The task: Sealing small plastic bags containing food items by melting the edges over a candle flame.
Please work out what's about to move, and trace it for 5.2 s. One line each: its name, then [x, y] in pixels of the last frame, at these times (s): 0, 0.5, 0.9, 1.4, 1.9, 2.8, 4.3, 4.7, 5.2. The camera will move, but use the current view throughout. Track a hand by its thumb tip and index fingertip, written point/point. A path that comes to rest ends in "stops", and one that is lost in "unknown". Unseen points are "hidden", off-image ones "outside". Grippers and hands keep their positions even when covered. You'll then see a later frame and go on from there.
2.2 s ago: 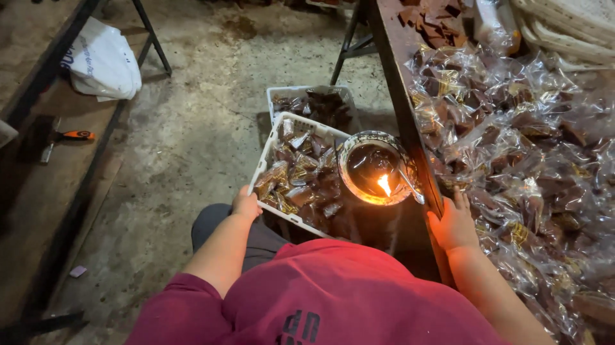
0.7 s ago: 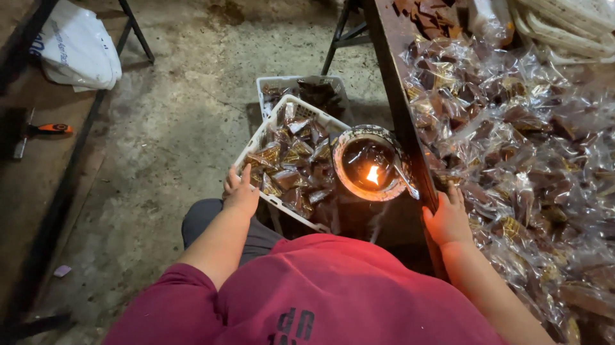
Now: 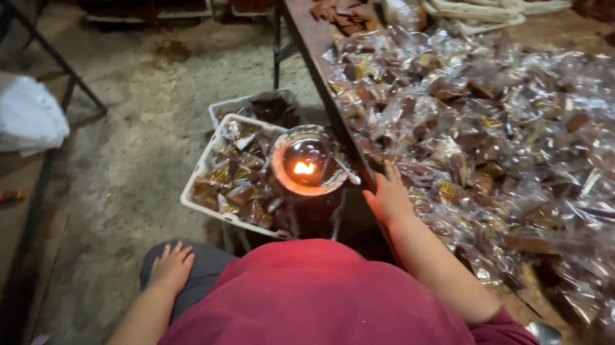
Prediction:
clear bag of brown sweets: hidden [408, 171] [331, 181] [315, 216] [311, 220] [311, 194] hidden hidden hidden
clear bag of brown sweets: hidden hidden hidden hidden hidden hidden [387, 160] [306, 213] [311, 219]
left hand: [193, 255]/[191, 246] [197, 254]/[200, 248] [300, 210]/[295, 173] [307, 214]/[303, 211] [304, 213]/[306, 206] [309, 190]/[312, 200] [296, 211]/[296, 214] [309, 217]/[304, 202] [307, 211]/[303, 211]
right hand: [365, 193]/[375, 177] [414, 170]/[414, 164] [346, 168]/[339, 163] [324, 194]/[325, 183] [316, 204]/[322, 213] [340, 181]/[334, 182] [381, 161]/[385, 162] [316, 208]/[327, 178] [318, 203]/[319, 182]

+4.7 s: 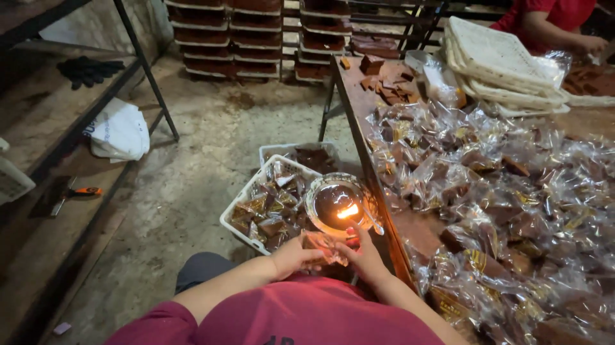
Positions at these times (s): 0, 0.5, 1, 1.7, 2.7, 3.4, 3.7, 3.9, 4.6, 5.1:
clear bag of brown sweets: [324, 249] [327, 255] [320, 252] [336, 238] [322, 257] hidden hidden hidden hidden hidden
clear bag of brown sweets: hidden hidden hidden hidden hidden [425, 275] [427, 279] [432, 283] [334, 266] [327, 253]
left hand: [326, 254]/[324, 239] [325, 247]/[321, 247] [315, 241]/[309, 230] [333, 254]/[329, 252] [327, 248]/[323, 234] [311, 249]/[311, 247] [312, 250]/[311, 248] [311, 249]/[310, 248] [329, 258]/[335, 242] [321, 250]/[318, 236]
right hand: [334, 246]/[349, 221] [337, 241]/[341, 222] [337, 240]/[335, 244] [373, 221]/[369, 223] [328, 252]/[333, 263] [410, 249]/[416, 247] [410, 253]/[423, 256] [410, 261]/[426, 257] [324, 252]/[327, 239] [336, 244]/[341, 228]

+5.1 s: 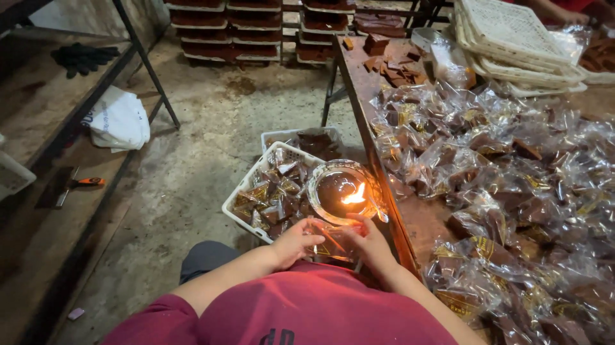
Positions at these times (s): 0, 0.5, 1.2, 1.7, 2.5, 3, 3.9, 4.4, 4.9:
clear bag of brown sweets: [332, 242] [328, 239] [326, 242] [330, 250] [331, 246] [337, 238] [329, 234] [289, 213] hidden
left hand: [326, 239]/[322, 224] [327, 243]/[323, 222] [324, 232]/[321, 231] [328, 237]/[327, 238] [344, 251]/[335, 237] [341, 245]/[338, 245] [330, 237]/[324, 217] [303, 219]/[283, 216] [315, 233]/[313, 230]
right hand: [341, 233]/[346, 217] [335, 235]/[338, 239] [341, 231]/[335, 220] [342, 228]/[342, 223] [338, 230]/[334, 233] [356, 218]/[351, 226] [338, 230]/[339, 234] [408, 205]/[414, 199] [442, 234]/[453, 218]

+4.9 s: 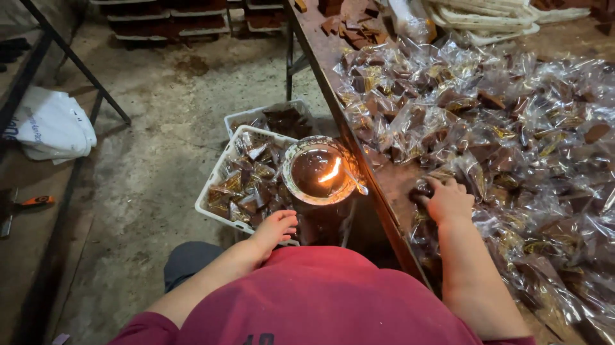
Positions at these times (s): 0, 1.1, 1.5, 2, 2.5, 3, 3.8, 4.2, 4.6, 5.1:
clear bag of brown sweets: [427, 190] [304, 219] [302, 218] [301, 220] [304, 222] [312, 236] [311, 222] [312, 202] [309, 203] [310, 221]
left hand: [296, 217]/[294, 214] [307, 224]/[300, 209] [308, 226]/[299, 210] [307, 223]/[299, 210] [301, 221]/[299, 209] [306, 226]/[304, 232] [319, 234]/[313, 224] [314, 208]/[315, 222] [313, 196]/[316, 208] [307, 217]/[301, 202]
right hand: [420, 196]/[428, 179] [330, 203]/[328, 210] [324, 207]/[324, 219] [315, 220]/[319, 222] [315, 227]/[319, 229] [327, 211]/[323, 191] [338, 192]/[330, 193] [353, 183]/[349, 183] [346, 189]/[342, 189] [318, 209]/[321, 213]

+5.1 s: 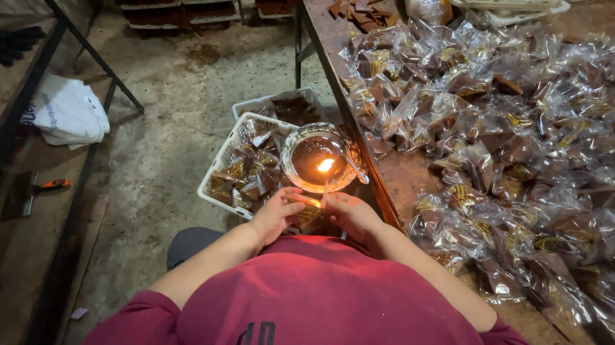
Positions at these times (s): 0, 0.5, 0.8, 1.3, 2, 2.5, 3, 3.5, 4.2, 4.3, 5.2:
clear bag of brown sweets: [309, 211] [272, 198] hidden hidden hidden hidden hidden hidden hidden hidden hidden
clear bag of brown sweets: hidden hidden hidden [445, 171] [306, 215] [306, 204] [301, 214] [313, 221] [314, 203] [317, 203] [321, 203]
left hand: [307, 206]/[302, 191] [277, 194]/[257, 193] [288, 210]/[289, 206] [294, 208]/[294, 206] [305, 215]/[302, 203] [300, 210]/[289, 190] [304, 217]/[297, 208] [310, 216]/[305, 217] [323, 220]/[319, 212] [329, 220]/[328, 217] [323, 213]/[323, 215]
right hand: [317, 199]/[321, 202] [324, 200]/[328, 207] [411, 164]/[419, 158] [448, 170]/[458, 167] [329, 195]/[330, 196] [338, 181]/[350, 166] [314, 217]/[314, 185] [312, 200]/[307, 191] [343, 175]/[341, 179] [316, 198]/[317, 197] [323, 188]/[323, 197]

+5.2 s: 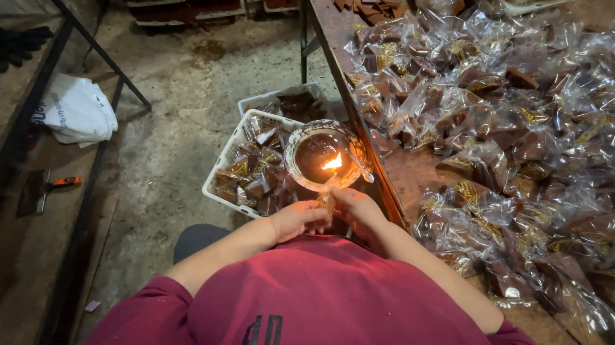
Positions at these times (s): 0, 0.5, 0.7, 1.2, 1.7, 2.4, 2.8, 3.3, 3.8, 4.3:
clear bag of brown sweets: [326, 201] [302, 216] [264, 175] hidden hidden hidden hidden hidden hidden hidden
clear bag of brown sweets: [457, 168] [457, 168] [457, 168] [457, 168] [460, 175] [381, 177] [311, 216] [308, 218] [302, 226] [321, 219]
left hand: [328, 212]/[328, 214] [308, 199]/[303, 195] [271, 188]/[251, 181] [260, 209]/[259, 205] [245, 233]/[246, 228] [286, 221]/[276, 227] [308, 206]/[308, 193] [295, 197]/[318, 208] [301, 205]/[318, 214] [309, 221]/[318, 204]
right hand: [327, 186]/[328, 195] [319, 200]/[327, 211] [319, 203]/[326, 211] [327, 202]/[330, 204] [455, 199]/[463, 179] [373, 189]/[378, 151] [322, 211]/[326, 175] [316, 211]/[329, 217] [310, 230]/[314, 225] [331, 194]/[326, 193]

